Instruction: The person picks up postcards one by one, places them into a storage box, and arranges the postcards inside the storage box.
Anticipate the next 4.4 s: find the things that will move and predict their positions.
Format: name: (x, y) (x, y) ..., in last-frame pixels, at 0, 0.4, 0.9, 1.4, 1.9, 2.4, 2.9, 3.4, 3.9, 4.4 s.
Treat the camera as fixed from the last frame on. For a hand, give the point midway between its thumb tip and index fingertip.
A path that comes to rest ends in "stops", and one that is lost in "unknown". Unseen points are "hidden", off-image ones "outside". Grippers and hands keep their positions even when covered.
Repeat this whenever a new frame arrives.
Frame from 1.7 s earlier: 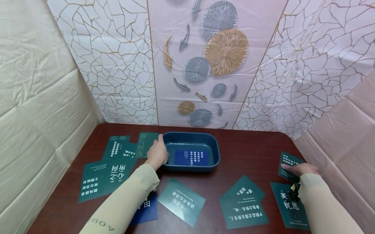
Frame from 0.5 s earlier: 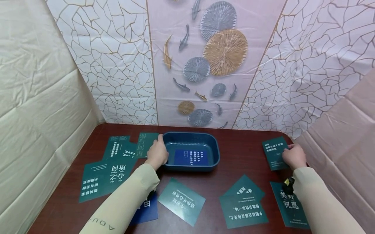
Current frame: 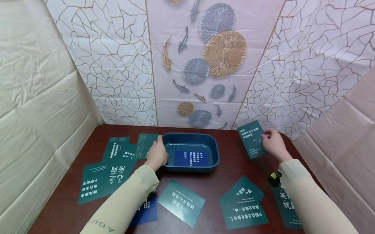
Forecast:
green postcard with small three-line text: (253, 139) (240, 133) (223, 130) (206, 132) (192, 147) (188, 152) (189, 155) (187, 159) stops
right hand: (266, 132) (251, 126) (235, 123) (217, 125) (196, 137) (195, 142) (194, 145) (192, 151) stops

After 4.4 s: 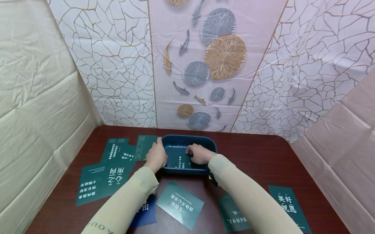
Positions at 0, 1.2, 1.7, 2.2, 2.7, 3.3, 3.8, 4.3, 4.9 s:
green postcard with two long text lines (夕阳总会): (234, 216) (234, 216) (234, 216) (241, 214) (242, 207) (242, 204) (241, 197) (239, 188) (239, 177)
right hand: (192, 155) (218, 159) (228, 186) (236, 200) (239, 197) (240, 195) (240, 189) (242, 177) (245, 166)

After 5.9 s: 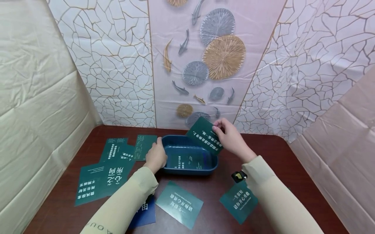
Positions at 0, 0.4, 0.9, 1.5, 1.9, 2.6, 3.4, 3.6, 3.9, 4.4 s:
green postcard with two long text lines (夕阳总会): (206, 136) (192, 149) (191, 154) (189, 160) stops
right hand: (216, 127) (196, 139) (192, 145) (191, 157) (190, 158) (194, 159) stops

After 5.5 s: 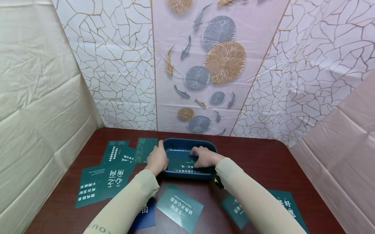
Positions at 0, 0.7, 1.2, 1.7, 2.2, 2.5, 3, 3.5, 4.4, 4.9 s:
green postcard with two-line slogan (一生很短): (236, 209) (236, 209) (236, 209) (236, 209) (242, 204) (241, 202) (237, 201) (237, 199) (238, 195) (239, 193)
right hand: (196, 159) (222, 163) (231, 180) (235, 187) (240, 193) (238, 193) (238, 193) (238, 192) (239, 183) (240, 179)

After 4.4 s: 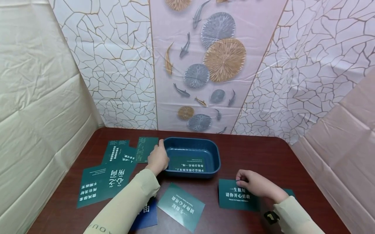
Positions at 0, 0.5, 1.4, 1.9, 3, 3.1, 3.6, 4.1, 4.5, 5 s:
green postcard with two-line slogan (一生很短): (238, 195) (238, 191) (233, 176) (229, 164) (207, 146) (205, 146) (196, 151) (191, 158) (189, 161) (189, 163)
right hand: (240, 182) (241, 177) (241, 164) (240, 154) (221, 139) (219, 139) (206, 143) (196, 149) (194, 153) (193, 157)

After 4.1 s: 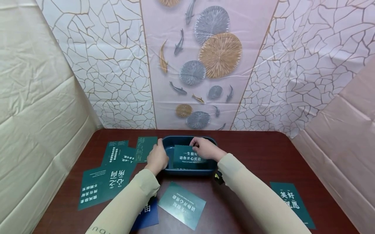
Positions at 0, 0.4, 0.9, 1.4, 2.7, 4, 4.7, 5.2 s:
green postcard with four large characters (美好祝愿): (292, 205) (292, 205) (292, 205) (292, 205) (292, 205) (292, 205) (286, 206) (284, 205)
right hand: (195, 147) (193, 151) (192, 155) (191, 156) (204, 148) (285, 182) (288, 189) (287, 189)

